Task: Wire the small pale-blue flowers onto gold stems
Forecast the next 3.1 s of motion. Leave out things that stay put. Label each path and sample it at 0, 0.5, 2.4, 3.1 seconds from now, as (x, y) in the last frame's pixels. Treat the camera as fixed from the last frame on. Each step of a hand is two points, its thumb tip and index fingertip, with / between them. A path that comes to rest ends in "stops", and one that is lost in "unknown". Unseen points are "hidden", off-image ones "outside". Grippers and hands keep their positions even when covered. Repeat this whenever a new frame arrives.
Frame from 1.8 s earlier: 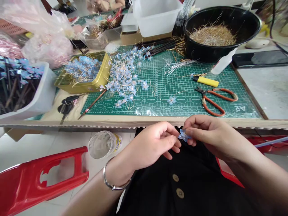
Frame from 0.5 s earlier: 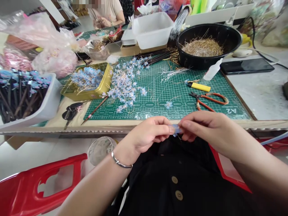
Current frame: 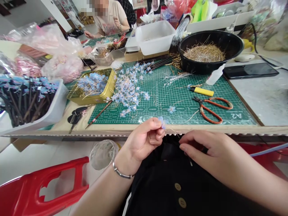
pale-blue flower with gold wire stems: (162, 124) (162, 127) (162, 134) (169, 142)
left hand: (163, 124)/(157, 128) (160, 127)/(158, 132) (159, 135)/(160, 143) (168, 141)/(165, 141)
right hand: (184, 143)/(182, 147) (195, 134)/(188, 138) (203, 150)/(189, 139) unknown

